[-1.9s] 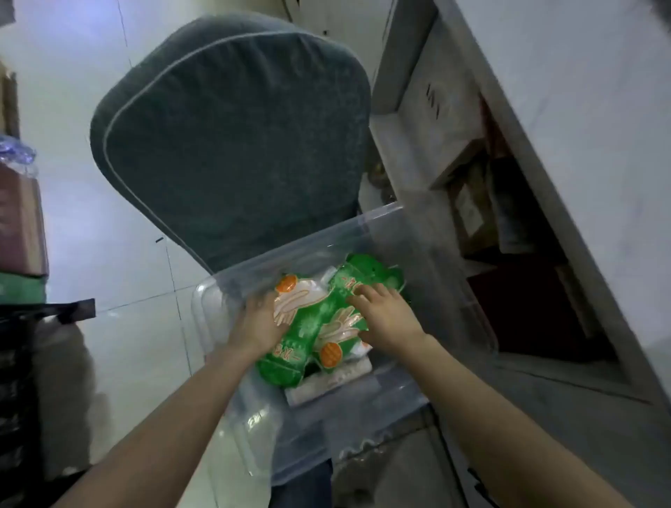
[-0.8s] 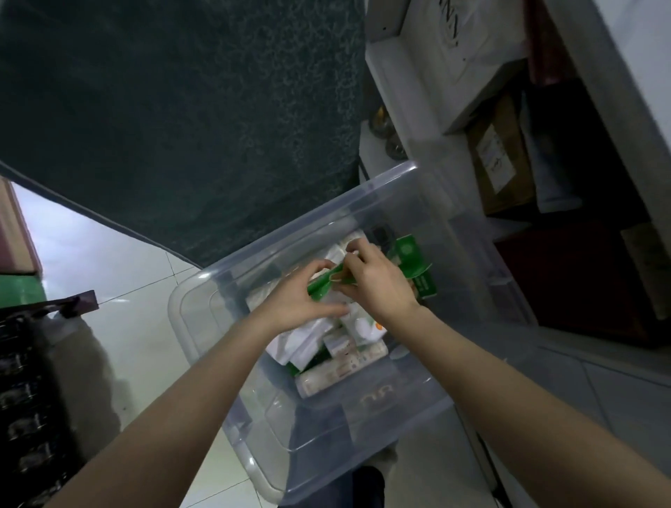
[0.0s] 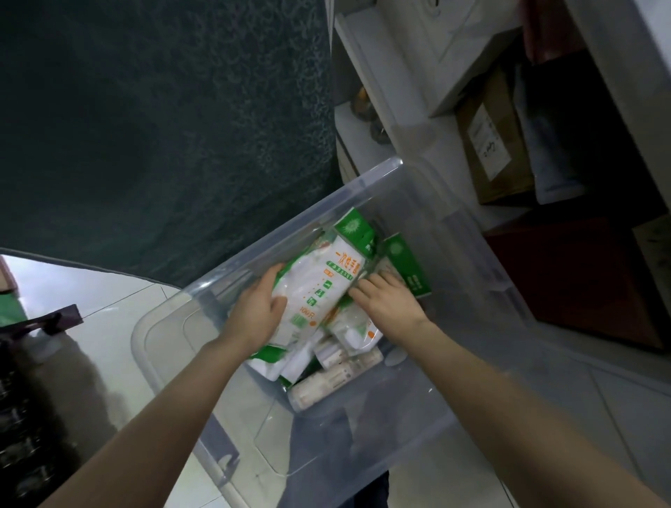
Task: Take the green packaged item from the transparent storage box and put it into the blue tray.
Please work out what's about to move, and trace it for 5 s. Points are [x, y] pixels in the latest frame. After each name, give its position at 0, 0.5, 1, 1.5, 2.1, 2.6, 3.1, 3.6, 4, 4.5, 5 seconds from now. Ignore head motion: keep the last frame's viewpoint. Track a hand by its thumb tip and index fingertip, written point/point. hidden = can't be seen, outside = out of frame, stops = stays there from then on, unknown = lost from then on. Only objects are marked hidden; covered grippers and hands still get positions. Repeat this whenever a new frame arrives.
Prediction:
green and white glove packet: [315, 286] [335, 283] [392, 450] hidden hidden hidden hidden hidden hidden hidden hidden
green and white glove packet: [375, 299] [369, 310] [416, 383] outside hidden outside outside outside outside outside outside
left hand: [282, 294]/[283, 263] [325, 306]/[333, 276] [390, 403]/[392, 375] outside unknown
right hand: [374, 310]/[356, 294] [375, 311]/[349, 296] [413, 403]/[406, 337] outside unknown

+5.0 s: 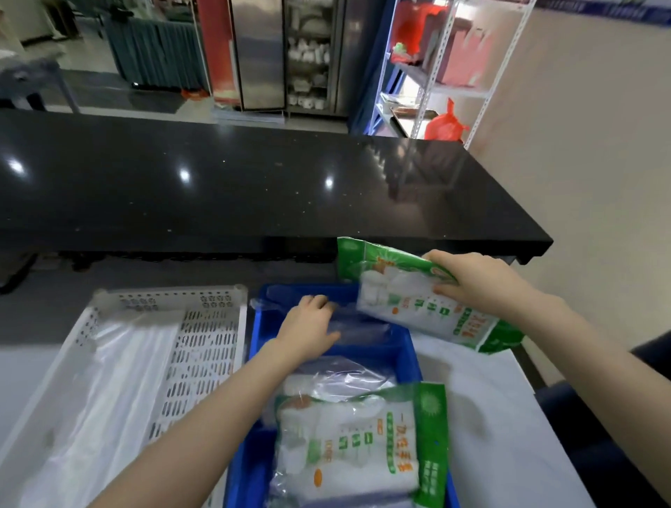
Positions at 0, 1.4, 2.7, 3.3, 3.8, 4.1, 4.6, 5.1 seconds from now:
green and white glove packet: [428, 299] [333, 306] [327, 283] stops
green and white glove packet: [362, 445] [362, 445] [399, 385] [338, 308] [332, 316] [336, 316] [340, 306] [340, 311]
loose clear plastic gloves: [330, 319] [330, 357] [295, 375] [331, 361] [326, 356] [330, 335] [331, 322] [330, 324]
left hand: [339, 330]/[335, 300] [319, 351]/[336, 322] [301, 355]/[312, 339] [318, 363]/[331, 333] [313, 358]/[328, 328] [314, 336]/[335, 305] [322, 331]/[329, 306] [308, 342]/[308, 330]
right hand: [433, 285]/[420, 261] [327, 307]/[324, 265] [377, 371]/[370, 347] [333, 290]/[322, 274] [328, 312]/[311, 282] [338, 308]/[327, 275] [338, 308]/[334, 286] [352, 334]/[344, 326]

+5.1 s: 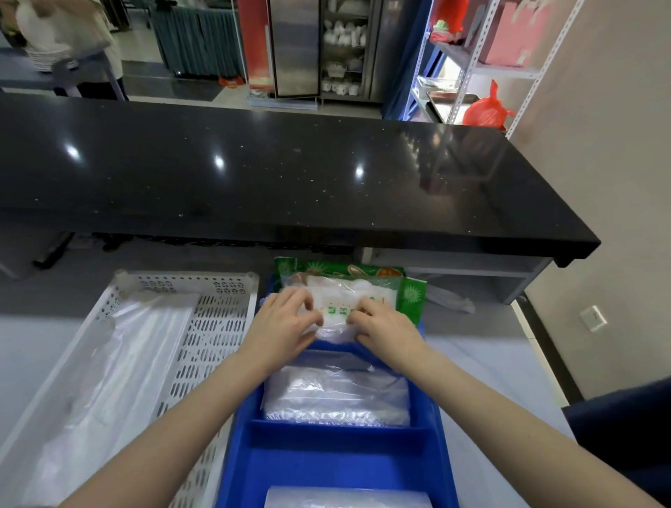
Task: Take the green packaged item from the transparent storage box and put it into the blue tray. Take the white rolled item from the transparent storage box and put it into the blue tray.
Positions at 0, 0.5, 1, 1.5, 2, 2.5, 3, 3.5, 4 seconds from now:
green and white glove packet: [351, 306] [351, 308] [350, 307] [350, 307] [347, 307] [327, 311] [327, 311] [327, 311] hidden
loose clear plastic gloves: [339, 319] [338, 327] [338, 327] [336, 326] [336, 329] [322, 332] [322, 332] hidden hidden
left hand: [315, 336]/[315, 324] [310, 342]/[311, 338] [304, 326]/[320, 322] [286, 335]/[306, 308] [301, 331]/[296, 340] [290, 340]/[290, 337] [232, 367]/[237, 347] outside outside
right hand: [362, 331]/[354, 321] [372, 338]/[377, 338] [376, 333]/[376, 333] [369, 332]/[377, 332] [392, 337]/[388, 337] [385, 346]/[378, 342] [342, 351]/[335, 344] outside outside

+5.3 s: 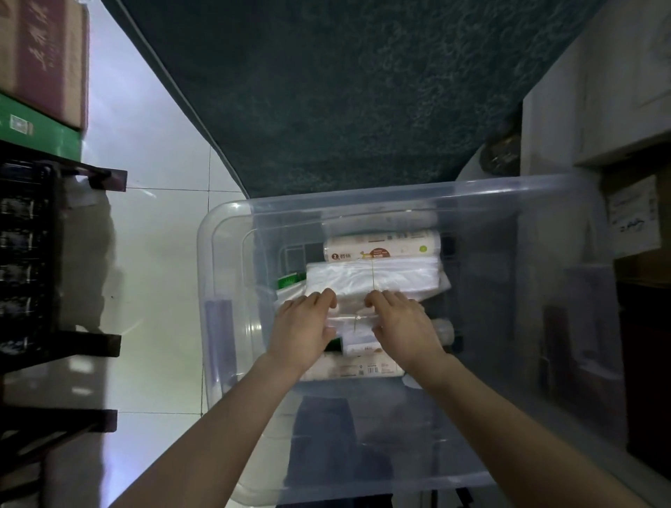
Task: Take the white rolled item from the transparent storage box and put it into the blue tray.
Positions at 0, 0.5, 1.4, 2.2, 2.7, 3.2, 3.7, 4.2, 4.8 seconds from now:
rubber-banded bundle of white plastic bags: [367, 288] [377, 287] [385, 294] outside hidden hidden hidden hidden hidden
left hand: [333, 327]/[333, 308] [345, 297]/[343, 288] [352, 306]/[362, 294] [605, 482]/outside unknown
right hand: [382, 322]/[366, 302] [405, 341]/[398, 327] [406, 318]/[398, 306] outside unknown

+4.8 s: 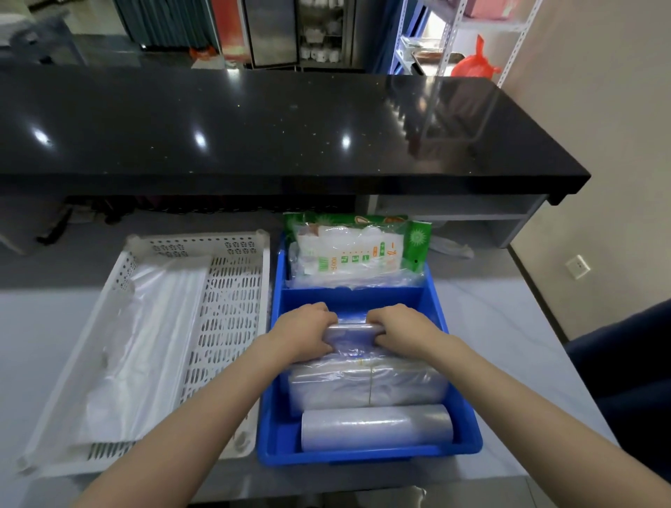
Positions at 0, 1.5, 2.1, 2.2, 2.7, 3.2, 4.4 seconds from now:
rubber-banded bundle of white plastic bags: [368, 383] [368, 383] [368, 383] [368, 383] [368, 383] [370, 386] [368, 323]
folded stack of clear plastic bags: [353, 335] [350, 334] [351, 329] [356, 318] [428, 291] [464, 314] [482, 287]
left hand: [336, 346]/[333, 331] [330, 345]/[338, 322] [327, 340]/[332, 322] [335, 333]/[340, 303] [365, 363]/[361, 339] [376, 387]/[370, 366] [369, 324]/[368, 299]
right hand: [381, 337]/[384, 336] [369, 343]/[359, 318] [371, 338]/[375, 333] [378, 323]/[387, 319] [459, 287]/[457, 285] [486, 318]/[489, 315] [499, 300]/[513, 298]

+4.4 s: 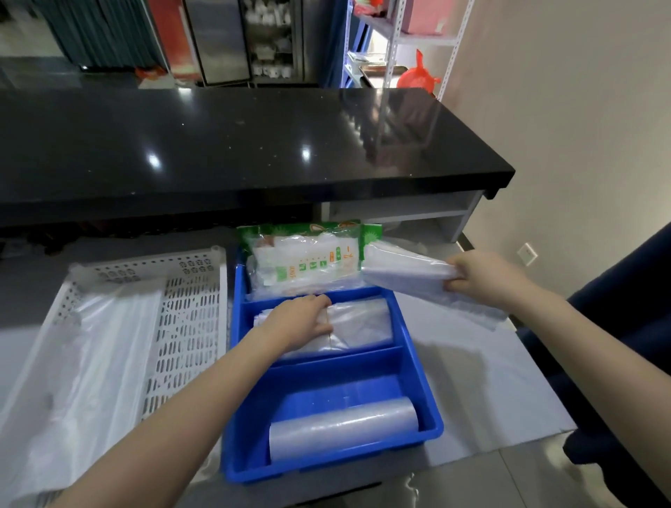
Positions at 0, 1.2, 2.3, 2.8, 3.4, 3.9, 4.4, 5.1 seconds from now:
rubber-banded bundle of white plastic bags: [330, 327] [317, 350] [317, 350] hidden hidden hidden hidden hidden
folded stack of clear plastic bags: [430, 280] [326, 324] [322, 321] [331, 302] stops
left hand: [332, 328]/[329, 304] [287, 323]/[288, 308] [299, 347]/[285, 358] [139, 433]/[146, 425] outside outside outside outside
right hand: [447, 290]/[457, 286] [337, 341]/[322, 307] [352, 338]/[360, 339] [212, 409]/[208, 398] outside outside outside outside

